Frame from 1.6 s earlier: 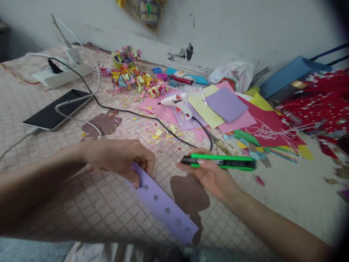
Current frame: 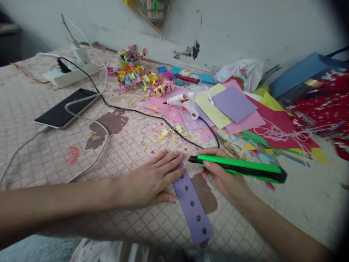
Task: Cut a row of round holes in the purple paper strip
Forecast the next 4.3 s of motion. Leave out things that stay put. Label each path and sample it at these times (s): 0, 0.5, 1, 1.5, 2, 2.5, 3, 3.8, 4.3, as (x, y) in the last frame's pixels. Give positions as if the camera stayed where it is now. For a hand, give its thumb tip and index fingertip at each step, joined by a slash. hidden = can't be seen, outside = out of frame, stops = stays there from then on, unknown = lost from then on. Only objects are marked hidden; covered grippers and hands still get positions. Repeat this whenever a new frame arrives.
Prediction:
green and black utility knife: (239, 167) (232, 165) (243, 171) (241, 182) (240, 187) (238, 188) (238, 192) (238, 189) (241, 191)
left hand: (178, 205)/(186, 173) (175, 221)/(190, 188) (169, 209)/(188, 191) stops
right hand: (203, 160)/(201, 155) (202, 164)/(197, 157) (205, 168)/(201, 160) (199, 176)/(194, 170) (199, 179)/(192, 176) (198, 178)/(190, 176) (198, 181)/(190, 179) (198, 179)/(190, 177) (198, 178)/(192, 178)

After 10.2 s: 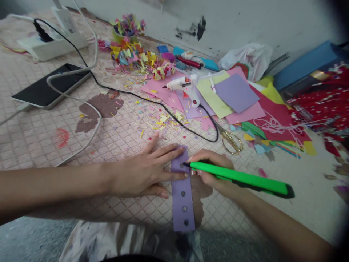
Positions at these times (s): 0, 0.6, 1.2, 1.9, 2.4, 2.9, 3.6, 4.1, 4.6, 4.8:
purple paper strip with holes: (182, 188) (182, 188) (183, 188) (183, 189) (182, 188) (182, 190) (185, 185) (185, 184) (184, 183) (184, 180)
green and black utility knife: (238, 178) (238, 181) (241, 173) (238, 181) (239, 177) (240, 161) (241, 150) (238, 145) (237, 142) (238, 142)
left hand: (168, 195)/(187, 176) (168, 196)/(187, 176) (168, 194)/(187, 177) (169, 195)/(188, 176) (168, 195)/(187, 177) (165, 192)/(185, 172) (172, 184)/(186, 158) (166, 151)/(170, 151) (171, 213)/(193, 209) (175, 212)/(193, 182)
right hand: (196, 167)/(190, 163) (196, 169)/(189, 166) (198, 164)/(193, 161) (197, 169)/(190, 166) (196, 167)/(190, 163) (202, 158)/(199, 153) (211, 148)/(210, 140) (212, 143)/(210, 137) (216, 141)/(213, 132) (216, 143)/(213, 132)

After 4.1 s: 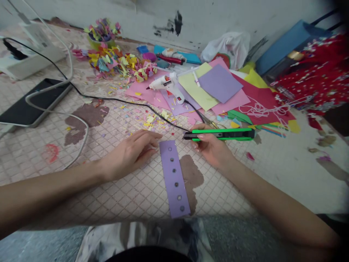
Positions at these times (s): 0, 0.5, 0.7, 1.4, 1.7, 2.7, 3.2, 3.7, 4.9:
green and black utility knife: (220, 135) (219, 132) (219, 132) (223, 131) (224, 137) (219, 136) (218, 146) (214, 143) (216, 151)
left hand: (154, 150)/(158, 150) (165, 206)/(185, 199) (169, 205)/(184, 175) (159, 156)/(161, 157) (165, 174)/(173, 153) (167, 171)/(170, 147) (168, 196)/(176, 170) (170, 202)/(178, 173) (168, 205)/(177, 179)
right hand: (197, 136)/(195, 130) (200, 133)/(197, 126) (200, 135)/(197, 126) (201, 133)/(198, 125) (194, 138)/(192, 133) (193, 133)/(189, 126) (186, 146)/(181, 139) (183, 146)/(177, 141) (183, 153)/(176, 150)

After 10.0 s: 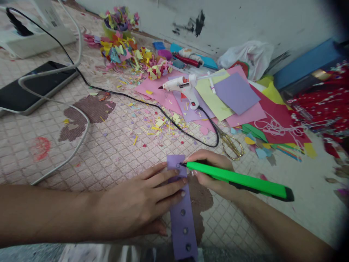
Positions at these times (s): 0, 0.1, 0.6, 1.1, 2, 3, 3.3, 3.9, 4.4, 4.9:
purple paper strip with holes: (182, 204) (182, 204) (182, 204) (182, 204) (187, 205) (181, 191) (186, 181) (189, 179) (191, 185) (190, 185)
green and black utility knife: (237, 179) (236, 179) (241, 181) (238, 182) (241, 162) (247, 154) (251, 157) (239, 167) (236, 168) (231, 178)
left hand: (171, 232)/(186, 199) (171, 231)/(185, 199) (172, 233)/(185, 198) (171, 233)/(185, 200) (172, 239)/(185, 196) (158, 179)/(172, 159) (164, 178)/(169, 163) (158, 172)/(163, 160) (163, 173)/(161, 168) (172, 258)/(183, 221)
right hand: (194, 168)/(186, 164) (193, 168)/(187, 165) (195, 168)/(189, 163) (194, 168)/(187, 165) (202, 155)/(201, 149) (211, 146)/(211, 140) (213, 148)/(211, 140) (201, 163)/(197, 156) (199, 172)/(194, 163) (183, 172)/(178, 166)

